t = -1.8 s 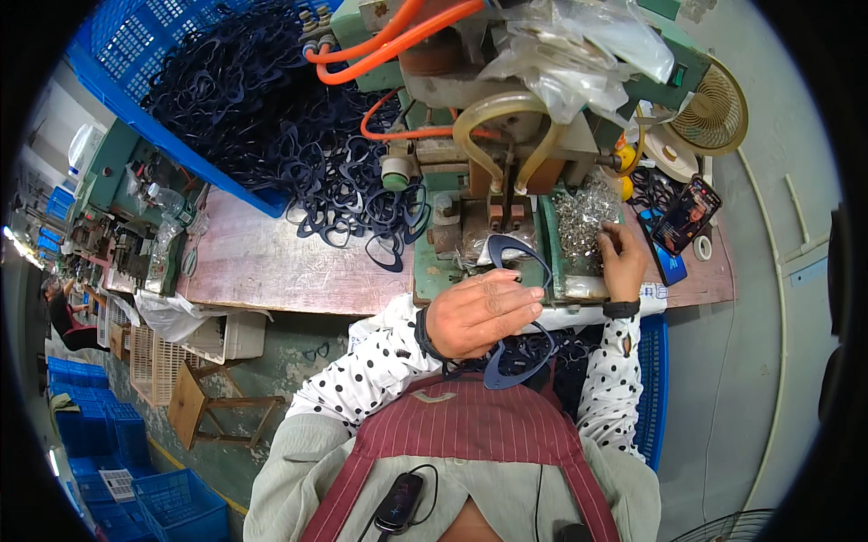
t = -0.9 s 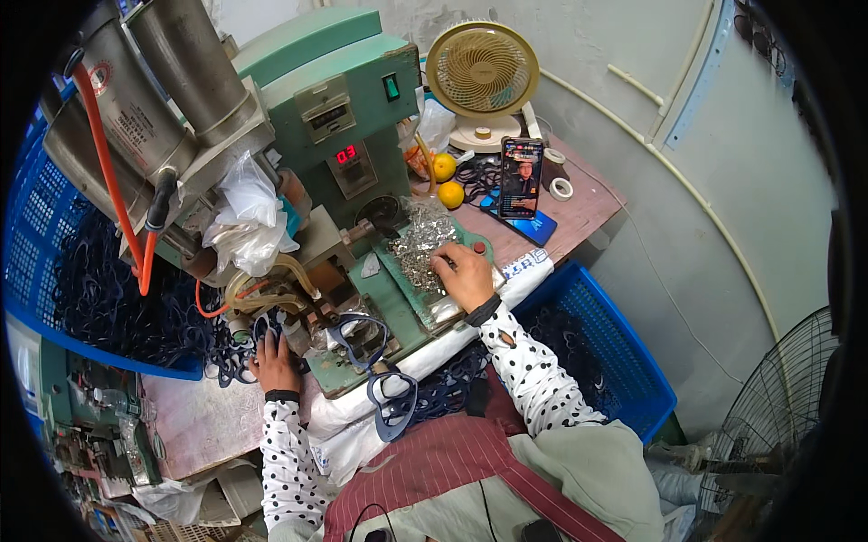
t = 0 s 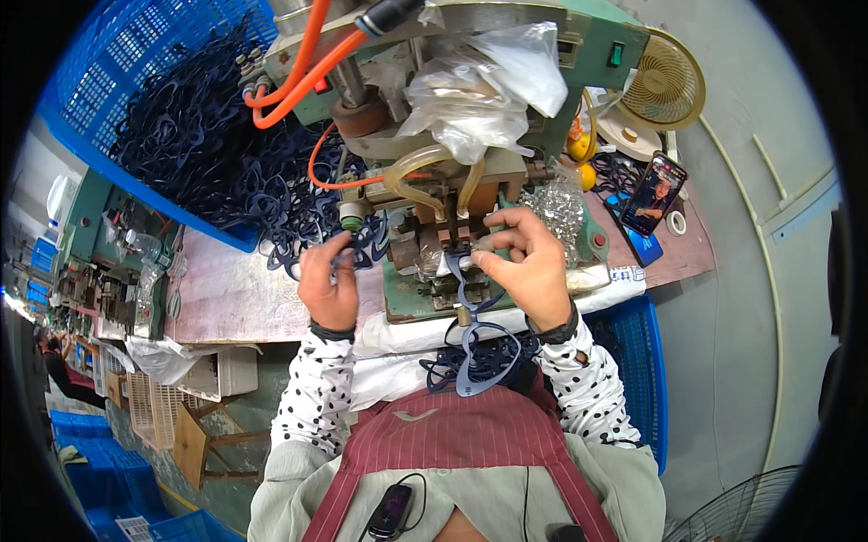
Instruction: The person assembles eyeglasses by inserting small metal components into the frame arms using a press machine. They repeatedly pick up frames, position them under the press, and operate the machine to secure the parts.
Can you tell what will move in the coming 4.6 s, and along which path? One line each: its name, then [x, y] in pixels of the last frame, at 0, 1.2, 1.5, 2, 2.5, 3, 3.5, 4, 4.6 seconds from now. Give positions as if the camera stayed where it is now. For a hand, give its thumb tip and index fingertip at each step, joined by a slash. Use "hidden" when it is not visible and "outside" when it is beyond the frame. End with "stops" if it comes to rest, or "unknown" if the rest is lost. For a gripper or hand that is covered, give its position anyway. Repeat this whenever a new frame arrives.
navy heart-shaped eyeglass frame: [330, 257] [345, 185] [455, 326] [484, 315] [479, 315] [479, 315] [479, 315] [479, 315] hidden
navy heart-shaped eyeglass frame: hidden hidden hidden hidden hidden hidden [343, 247] [400, 311] [326, 206]
left hand: [347, 250]/[344, 240] [361, 209]/[370, 188] [452, 325]/[463, 309] [489, 332]/[501, 307] [429, 305]/[431, 290] [394, 230]/[364, 220] [343, 244]/[321, 228] [414, 303]/[421, 289] [347, 212]/[354, 194]
right hand: [479, 254]/[489, 222] [465, 241]/[490, 201] [463, 241]/[492, 193] [572, 242]/[580, 229] [566, 228]/[569, 230] [573, 229]/[576, 225] [526, 237]/[522, 223] [459, 246]/[486, 208] [465, 240]/[494, 200]

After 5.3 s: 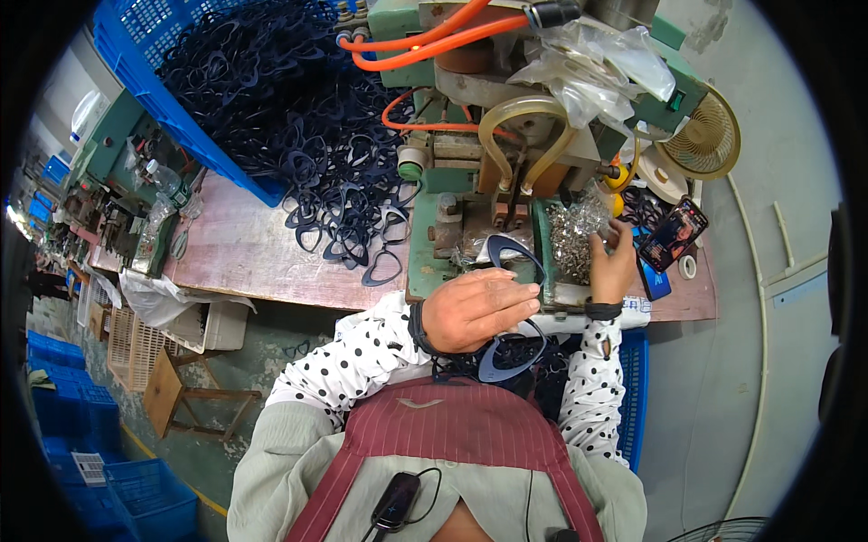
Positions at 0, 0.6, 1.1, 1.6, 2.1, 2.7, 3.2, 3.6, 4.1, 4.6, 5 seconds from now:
navy heart-shaped eyeglass frame: hidden hidden hidden [429, 274] [501, 328] [450, 242] [514, 308] stops
left hand: [512, 326]/[533, 305] [486, 320]/[503, 306] [372, 229]/[365, 219] [423, 265]/[441, 240] [501, 332]/[528, 318] [454, 234]/[469, 210] [506, 324]/[539, 312] [507, 330]/[536, 317] [333, 214]/[326, 207] [355, 227]/[360, 212] [347, 185]/[352, 181]
right hand: [591, 239]/[606, 223] [586, 250]/[588, 248] [595, 251]/[597, 246] [559, 243]/[558, 229] [507, 240]/[531, 211] [505, 236]/[537, 202] [593, 252]/[606, 240] [582, 251]/[586, 249] [593, 248]/[594, 243] [586, 245]/[586, 238] [523, 246]/[533, 223]

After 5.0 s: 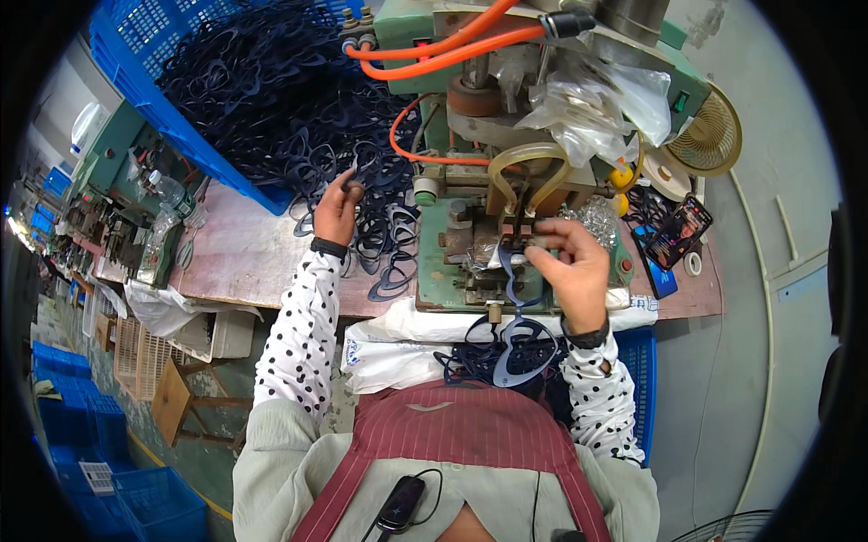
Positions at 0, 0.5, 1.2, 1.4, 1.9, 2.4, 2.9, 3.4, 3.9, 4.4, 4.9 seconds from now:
navy heart-shaped eyeglass frame: [353, 190] [471, 291] [524, 313] [523, 314] [520, 315] [520, 315] [520, 315] hidden hidden hidden hidden
navy heart-shaped eyeglass frame: hidden [353, 252] [353, 252] [353, 252] [353, 252] [408, 263] [469, 276] [508, 338] [523, 314] stops
left hand: [353, 192]/[357, 188] [461, 270]/[483, 246] [518, 326]/[542, 311] [519, 331]/[541, 311] [487, 325]/[499, 310] [361, 244]/[344, 247] [489, 294]/[511, 274] [511, 343]/[542, 327] [513, 331]/[548, 317] [470, 305]/[481, 287] [374, 224]/[383, 216]
right hand: [532, 250]/[541, 227] [510, 241]/[539, 210] [605, 234]/[615, 223] [600, 254]/[609, 243] [594, 251]/[595, 251] [597, 252]/[599, 247] [563, 241]/[561, 229] [512, 240]/[537, 213] [594, 259]/[604, 249] [595, 253]/[598, 252] [599, 252]/[600, 248]

